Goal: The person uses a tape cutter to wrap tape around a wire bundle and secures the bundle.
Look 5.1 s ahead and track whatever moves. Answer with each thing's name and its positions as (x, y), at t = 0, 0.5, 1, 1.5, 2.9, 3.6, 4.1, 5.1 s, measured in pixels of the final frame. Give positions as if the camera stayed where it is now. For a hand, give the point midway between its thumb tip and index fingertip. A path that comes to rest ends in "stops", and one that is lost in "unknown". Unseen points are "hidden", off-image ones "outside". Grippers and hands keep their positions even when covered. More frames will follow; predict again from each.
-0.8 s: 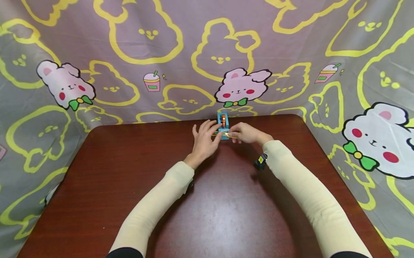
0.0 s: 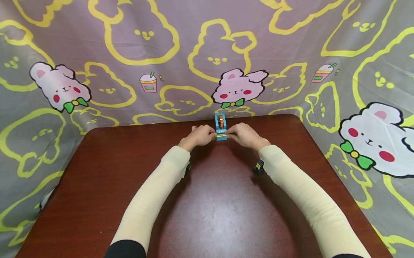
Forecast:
left hand: (216, 137) (217, 136) (217, 136) (217, 131) (219, 131) (219, 134) (212, 142) (210, 148)

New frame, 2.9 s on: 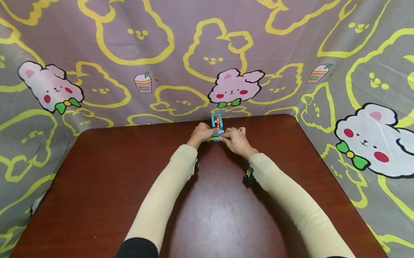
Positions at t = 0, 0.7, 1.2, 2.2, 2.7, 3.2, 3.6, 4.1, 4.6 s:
green and yellow wire bundle: (216, 139) (216, 140) (214, 141) (215, 143) (215, 145) (213, 148) (214, 151) (214, 151) (212, 147)
left hand: (215, 132) (215, 134) (208, 143) (207, 149) (207, 150) (206, 150) (205, 151) (200, 152) (195, 150)
right hand: (219, 138) (218, 140) (216, 141) (218, 142) (216, 146) (213, 153) (214, 158) (220, 154) (222, 147)

